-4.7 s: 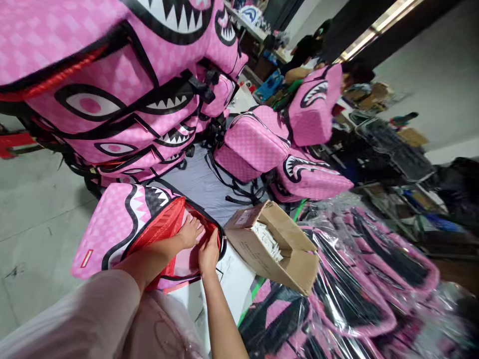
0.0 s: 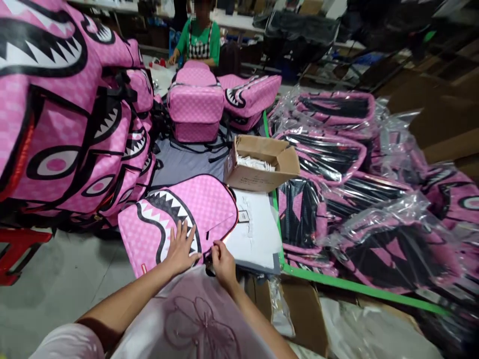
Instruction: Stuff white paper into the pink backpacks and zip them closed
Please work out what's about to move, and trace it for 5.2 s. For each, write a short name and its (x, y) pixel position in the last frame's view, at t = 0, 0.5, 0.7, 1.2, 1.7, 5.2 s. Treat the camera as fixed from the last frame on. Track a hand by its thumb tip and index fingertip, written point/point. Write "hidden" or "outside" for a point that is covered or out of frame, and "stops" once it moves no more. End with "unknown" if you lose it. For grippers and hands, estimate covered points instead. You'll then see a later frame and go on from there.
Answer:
right hand: (213, 248)/(211, 246) (218, 233)/(213, 233) (225, 228)/(221, 229) (226, 224)/(225, 225) (228, 221)/(227, 222) unknown

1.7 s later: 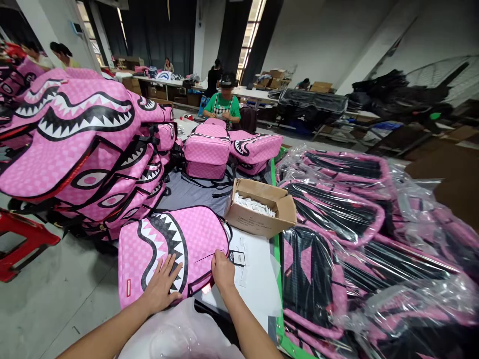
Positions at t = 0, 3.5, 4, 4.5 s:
pink shark-mouth backpack: (174, 251) hidden (223, 213) (250, 231)

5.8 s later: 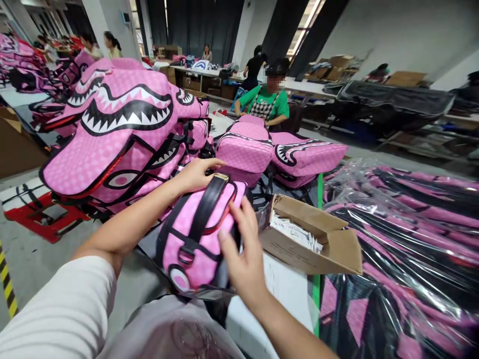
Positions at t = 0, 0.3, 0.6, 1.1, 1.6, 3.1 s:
pink shark-mouth backpack: (201, 234) (204, 240) (204, 237) (201, 226) (202, 226) (218, 237)
left hand: (225, 176)/(229, 168) (236, 191)/(235, 188) (230, 186)/(231, 186) (225, 187)/(217, 181) unknown
right hand: (229, 229)/(232, 204) (259, 199)/(251, 193) (254, 194)/(247, 193) (243, 189)/(235, 190) (235, 189)/(232, 196) (239, 247)/(236, 252)

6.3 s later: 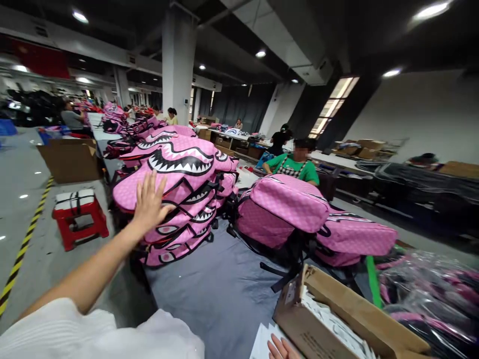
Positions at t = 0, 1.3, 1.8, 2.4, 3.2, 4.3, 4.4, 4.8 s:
pink shark-mouth backpack: (174, 172) outside outside outside (274, 356) outside outside (230, 356)
left hand: (173, 203)/(167, 178) outside (252, 287)/(234, 298) (252, 320)/(235, 301) (241, 324)/(233, 311) (227, 327)/(226, 313) (215, 322)/(214, 308) (219, 317)/(217, 302)

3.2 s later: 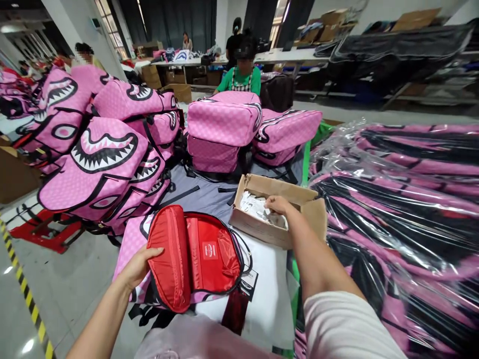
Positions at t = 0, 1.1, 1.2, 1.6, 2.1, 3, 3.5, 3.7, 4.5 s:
pink shark-mouth backpack: (183, 259) (153, 284) (154, 280) (150, 273) (159, 265) (152, 259) (153, 260) (153, 264) (147, 267)
left hand: (165, 250)/(168, 242) (135, 262)/(148, 249) (126, 263)/(139, 251) (140, 256)/(148, 244) (127, 252)/(134, 250) (127, 250)/(136, 245) (126, 249)/(131, 240) (125, 253)/(129, 244) (122, 253)/(128, 247)

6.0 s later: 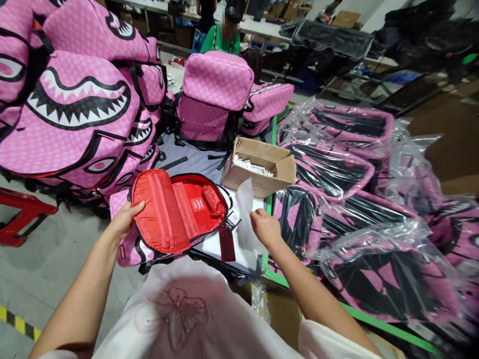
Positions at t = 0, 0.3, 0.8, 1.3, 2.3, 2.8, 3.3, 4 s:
pink shark-mouth backpack: (172, 214) (170, 215) (157, 220) (159, 217) (166, 215) (160, 206) (172, 217) (177, 221)
thin white paper sheet: (246, 214) (242, 223) (209, 202) (206, 206) (210, 204) hidden hidden (203, 207)
left hand: (148, 205)/(149, 203) (148, 203)/(150, 201) (144, 207)/(152, 204) (140, 208)/(149, 204) (144, 205)/(152, 202) (145, 204)/(151, 198) (138, 213)/(139, 209) (171, 210)/(170, 208)
right hand: (254, 217)/(252, 219) (243, 219)/(242, 223) (188, 211)/(187, 214) (187, 210)/(182, 200) (192, 218)/(187, 207) unknown

